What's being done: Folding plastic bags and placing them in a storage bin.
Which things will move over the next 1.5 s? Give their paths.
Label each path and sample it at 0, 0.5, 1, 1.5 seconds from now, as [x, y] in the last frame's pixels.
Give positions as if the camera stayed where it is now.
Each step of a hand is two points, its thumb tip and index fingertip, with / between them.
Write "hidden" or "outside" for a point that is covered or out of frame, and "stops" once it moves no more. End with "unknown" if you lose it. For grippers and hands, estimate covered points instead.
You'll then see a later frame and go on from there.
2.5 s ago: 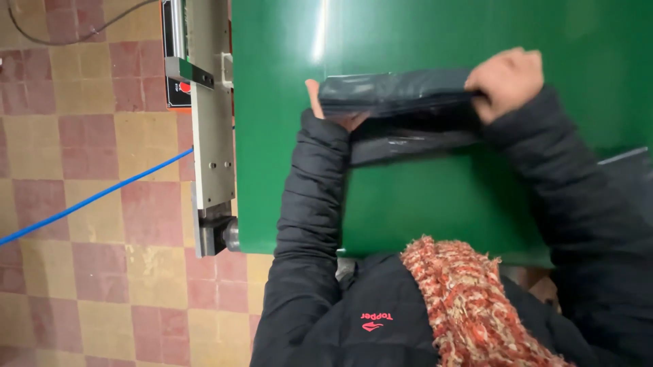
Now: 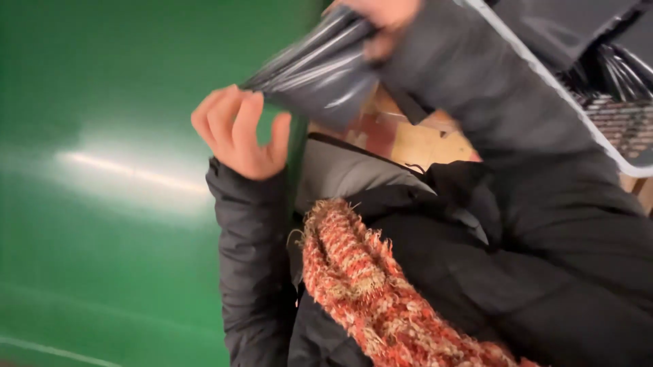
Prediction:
left hand: [277, 110]/[257, 93] [285, 156]/[276, 152] [275, 172]/[276, 181] [281, 190]/[281, 192]

